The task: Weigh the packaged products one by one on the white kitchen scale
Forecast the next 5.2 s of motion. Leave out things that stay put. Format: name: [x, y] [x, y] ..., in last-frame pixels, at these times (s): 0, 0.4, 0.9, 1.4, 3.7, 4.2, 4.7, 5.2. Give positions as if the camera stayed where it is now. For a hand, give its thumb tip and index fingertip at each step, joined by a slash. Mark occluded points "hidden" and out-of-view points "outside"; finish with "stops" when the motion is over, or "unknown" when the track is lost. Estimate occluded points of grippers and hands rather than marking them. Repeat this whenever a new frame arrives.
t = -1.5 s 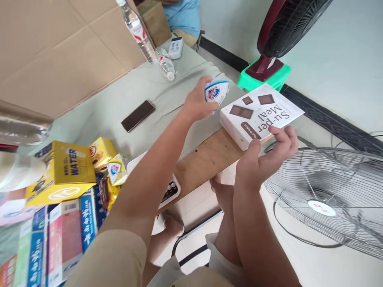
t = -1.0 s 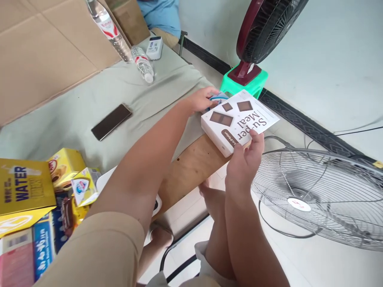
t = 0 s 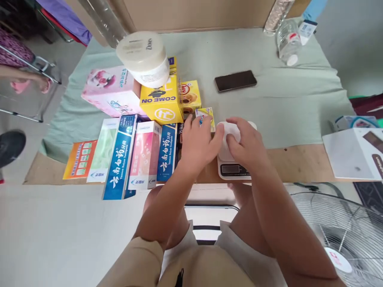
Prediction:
yellow and white soap box: [205, 119] [203, 115] [227, 125] [242, 136] [327, 126] [328, 126] stops
left hand: [216, 125]/[213, 118] [217, 118]/[210, 114] [226, 136]/[230, 124] [232, 145]/[228, 135] [361, 119]/[367, 114] unknown
right hand: [230, 134]/[224, 121] [211, 131]/[206, 118] [231, 140]/[224, 125] [267, 135]/[267, 127] [358, 137]/[353, 128] [371, 132]/[366, 124] outside [213, 147]/[206, 139]

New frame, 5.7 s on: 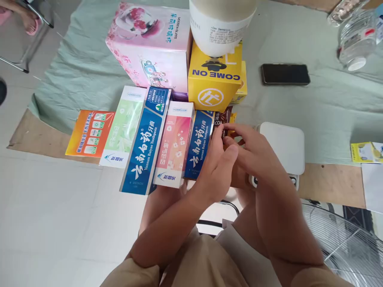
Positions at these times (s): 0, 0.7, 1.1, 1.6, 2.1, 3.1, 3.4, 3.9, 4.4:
brown cocoa snack packet: [224, 122] [296, 145] [317, 148] [317, 148] [348, 158] [309, 160] stops
yellow soap packet: [232, 120] [232, 120] [232, 120] [232, 120] [232, 120] [270, 122] [286, 123] [308, 146] [298, 142]
left hand: [235, 142]/[232, 122] [288, 175]/[282, 144] [306, 158]/[290, 143] [294, 157]/[281, 144] [306, 172]/[298, 156] [250, 153]/[243, 127] [285, 177]/[274, 142] [299, 165]/[286, 147] [307, 164]/[294, 147]
right hand: [226, 136]/[217, 127] [305, 143]/[294, 147] [317, 149]/[305, 146] [309, 148]/[302, 144] [335, 157]/[342, 153] unknown

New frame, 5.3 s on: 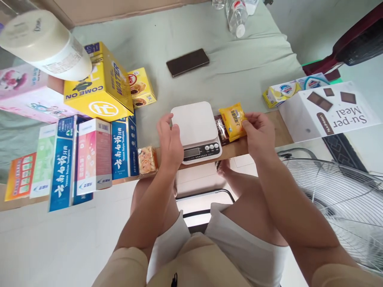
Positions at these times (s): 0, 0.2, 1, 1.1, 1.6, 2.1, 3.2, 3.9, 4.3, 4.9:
yellow soap packet: [233, 121] [226, 124] [228, 127] stops
clear-wrapped square pastry: [147, 159] [147, 159] [172, 142] [176, 140] [194, 127] [194, 120] hidden [218, 99] stops
pink toothpaste box: [94, 155] [94, 155] [94, 155] [94, 155] [94, 155] [94, 155] [94, 155] [94, 155] [94, 155] [86, 148]
right hand: [240, 114]/[244, 115] [230, 123]/[231, 117] [149, 176]/[140, 157] [148, 173]/[139, 155] [190, 141]/[188, 120] [194, 135]/[195, 119] unknown

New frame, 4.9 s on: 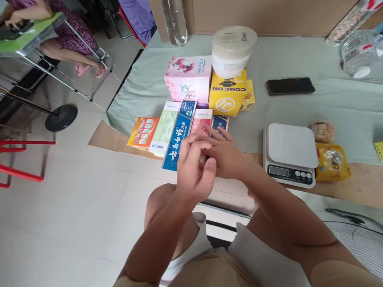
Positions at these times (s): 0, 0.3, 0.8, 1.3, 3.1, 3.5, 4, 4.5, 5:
pink toothpaste box: [202, 124] [205, 129] [209, 138] [286, 124] hidden outside outside outside outside
left hand: [213, 157]/[213, 148] [215, 153]/[215, 142] [217, 148]/[214, 129] [307, 171]/[316, 134] outside outside/[378, 159] outside outside [223, 143]/[226, 137]
right hand: [197, 162]/[188, 146] [199, 168]/[192, 150] [206, 167]/[206, 142] [285, 148]/[282, 121] unknown

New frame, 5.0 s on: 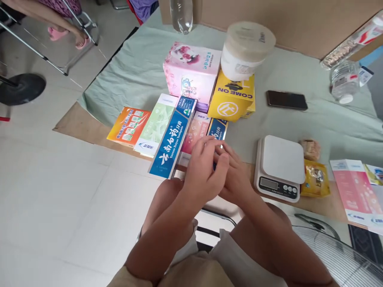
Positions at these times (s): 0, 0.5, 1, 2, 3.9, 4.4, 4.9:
large blue toothpaste box: [174, 137] [174, 137] [183, 129] [298, 166] [357, 186] [349, 180] [346, 190]
left hand: [223, 154]/[226, 147] [211, 166]/[216, 156] [162, 153]/[172, 150] [288, 187]/[285, 177] unknown

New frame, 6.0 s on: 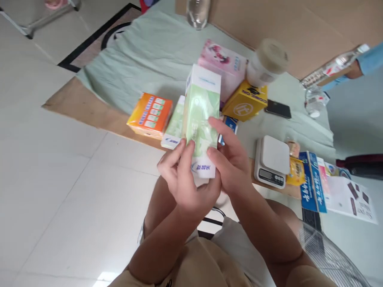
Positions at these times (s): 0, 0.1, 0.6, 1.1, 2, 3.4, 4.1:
light green toothpaste box: [202, 121] [239, 126] [279, 148] [280, 147] [344, 175] [328, 183] [328, 183]
left hand: [212, 162]/[196, 140] [243, 178]/[242, 155] [280, 160]/[271, 144] [284, 159]/[272, 144] [342, 148]/[339, 153] [257, 141]/[253, 141] [140, 119]/[138, 117]
right hand: [205, 148]/[204, 122] [244, 159]/[245, 133] [286, 160]/[282, 148] [291, 158]/[286, 148] [344, 188]/[356, 182] [293, 165]/[290, 160] [160, 140]/[147, 105]

